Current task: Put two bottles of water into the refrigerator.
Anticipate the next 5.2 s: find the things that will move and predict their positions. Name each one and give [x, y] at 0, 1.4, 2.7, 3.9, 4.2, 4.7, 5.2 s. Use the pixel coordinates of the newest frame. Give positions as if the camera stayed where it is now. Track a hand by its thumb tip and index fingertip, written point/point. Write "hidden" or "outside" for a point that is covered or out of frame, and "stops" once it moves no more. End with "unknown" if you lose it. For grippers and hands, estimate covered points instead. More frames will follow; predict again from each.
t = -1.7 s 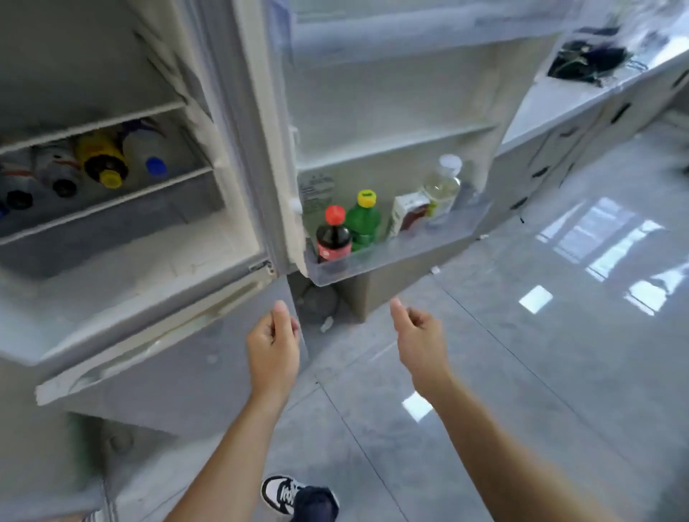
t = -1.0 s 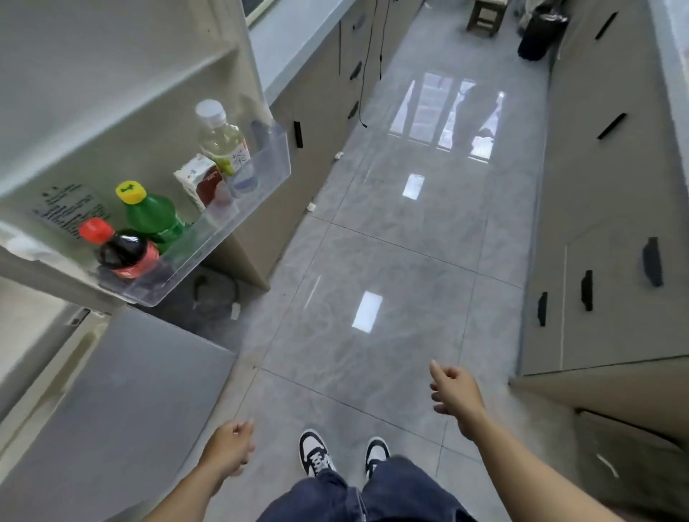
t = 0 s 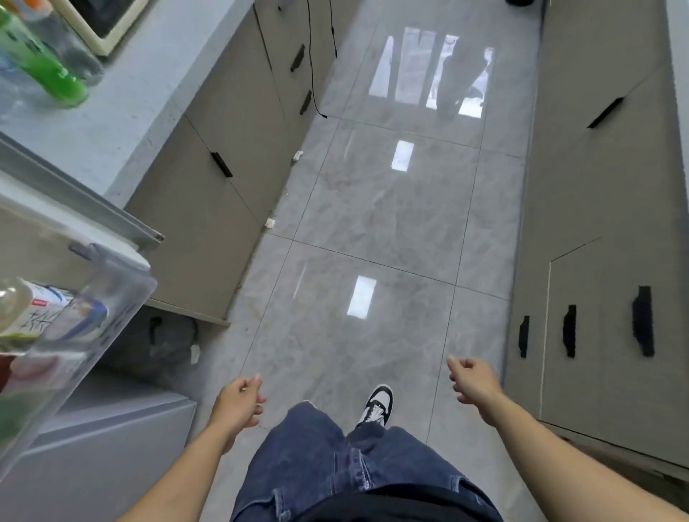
clear water bottle with white cap: hidden outside outside outside outside [8, 170] [57, 178]
clear water bottle with white cap: hidden outside outside [2, 80] [15, 81] [33, 99] [76, 101]
left hand: [256, 378]/[261, 392] [182, 210]/[196, 217] outside outside outside [6, 107]/outside [17, 109]/[19, 133]
right hand: [449, 358]/[451, 375] [260, 141]/[268, 142] outside outside outside [25, 95]/outside [42, 70]/[52, 92]

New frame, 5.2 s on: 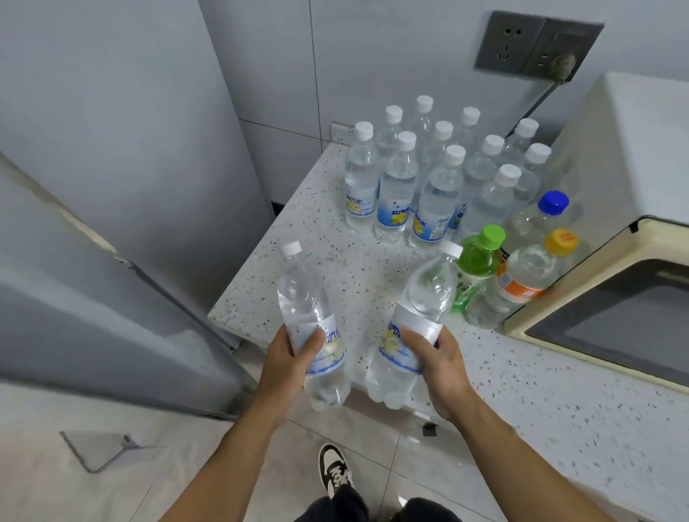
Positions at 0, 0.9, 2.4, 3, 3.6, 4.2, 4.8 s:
clear water bottle with white cap: [311, 326] outside outside outside outside outside outside
clear water bottle with white cap: [416, 325] outside outside outside outside outside outside
left hand: [325, 330]/[319, 317] outside outside outside outside outside outside
right hand: [400, 332]/[400, 320] outside outside outside outside outside outside

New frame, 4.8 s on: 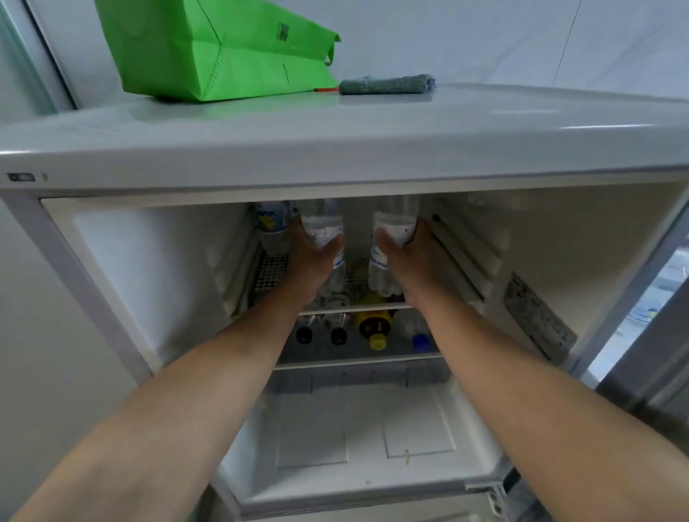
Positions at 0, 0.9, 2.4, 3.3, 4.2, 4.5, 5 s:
clear water bottle with white cap: [323, 231] [333, 231] [341, 222] [357, 217] hidden hidden hidden
clear water bottle with white cap: [392, 235] [378, 230] [372, 220] [388, 216] hidden hidden hidden
left hand: [340, 237]/[312, 217] [347, 257]/[326, 238] [338, 244]/[337, 238] [425, 287]/[434, 318] outside outside outside
right hand: [377, 230]/[397, 221] [364, 256]/[388, 238] [373, 241]/[378, 231] [473, 294]/[476, 326] unknown

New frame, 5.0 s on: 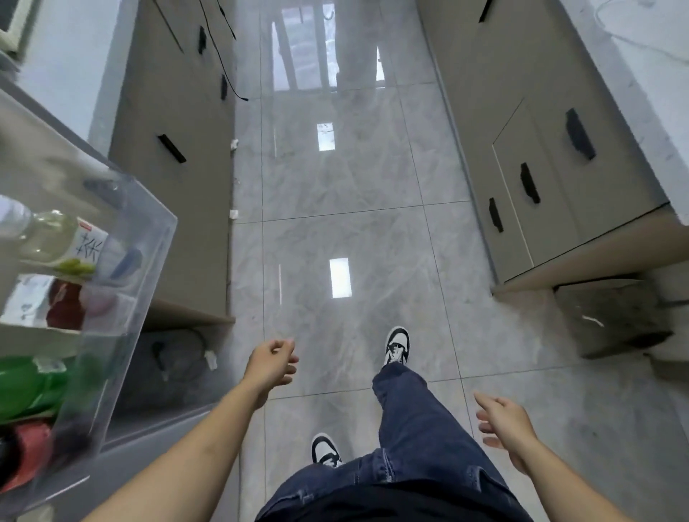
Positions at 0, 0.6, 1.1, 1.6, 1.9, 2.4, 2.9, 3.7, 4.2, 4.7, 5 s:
clear water bottle with white cap: hidden hidden outside outside outside outside outside outside outside outside [52, 162]
clear water bottle with white cap: hidden hidden outside outside outside outside outside outside outside outside [14, 122]
left hand: [290, 340]/[293, 351] [283, 291]/[288, 298] [241, 232]/[250, 236] [163, 145]/[173, 144] [80, 86]/[87, 93] outside outside outside outside outside outside
right hand: [475, 396]/[476, 407] [426, 192]/[432, 201] [331, 109]/[342, 111] [241, 83]/[250, 78] [107, 28]/[121, 38] outside outside outside outside outside outside

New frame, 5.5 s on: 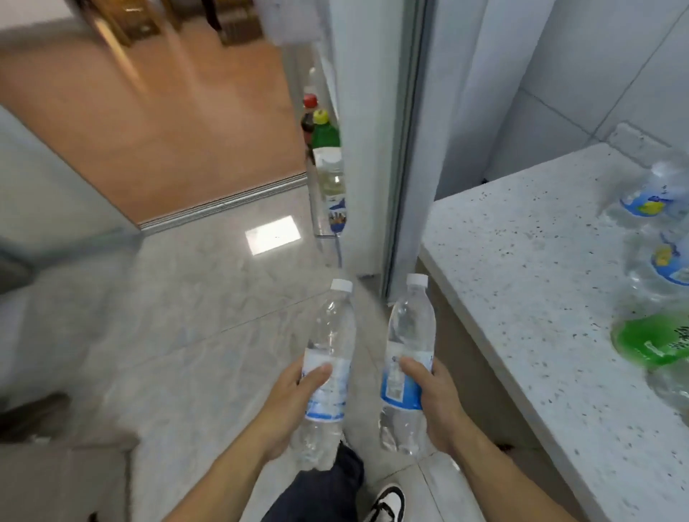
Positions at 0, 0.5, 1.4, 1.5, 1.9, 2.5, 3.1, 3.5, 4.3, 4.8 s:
clear water bottle with white cap: [326, 376] [183, 364] [142, 193] [147, 170] [194, 113] [256, 21] outside outside outside outside
clear water bottle with white cap: [407, 365] [264, 335] [208, 189] [212, 174] [242, 121] [287, 34] outside outside outside outside
left hand: [329, 368]/[334, 361] [162, 350]/[191, 352] [129, 173]/[145, 187] [136, 152]/[150, 166] [186, 96]/[197, 108] [253, 11]/[257, 13] outside outside outside outside
right hand: [392, 361]/[394, 355] [235, 331]/[242, 329] [187, 177]/[192, 182] [193, 163]/[196, 168] [230, 109]/[229, 114] [272, 17]/[284, 26] outside outside outside outside

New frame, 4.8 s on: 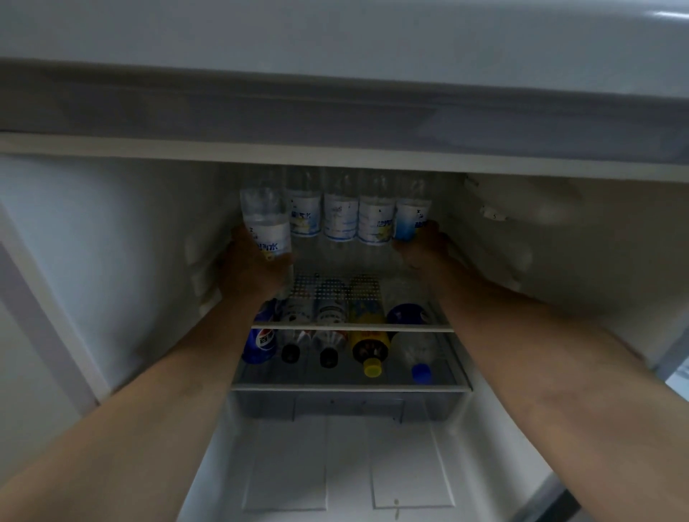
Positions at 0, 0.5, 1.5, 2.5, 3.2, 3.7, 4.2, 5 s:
clear water bottle with white cap: [268, 231] [263, 224] [258, 218] hidden hidden hidden hidden hidden
left hand: [293, 253]/[252, 229] [278, 250]/[266, 249] [283, 256]/[288, 251] [436, 375]/[449, 428] outside outside outside outside
right hand: [387, 238]/[422, 226] [396, 244]/[409, 235] [420, 259]/[430, 236] [503, 440]/[500, 487] unknown

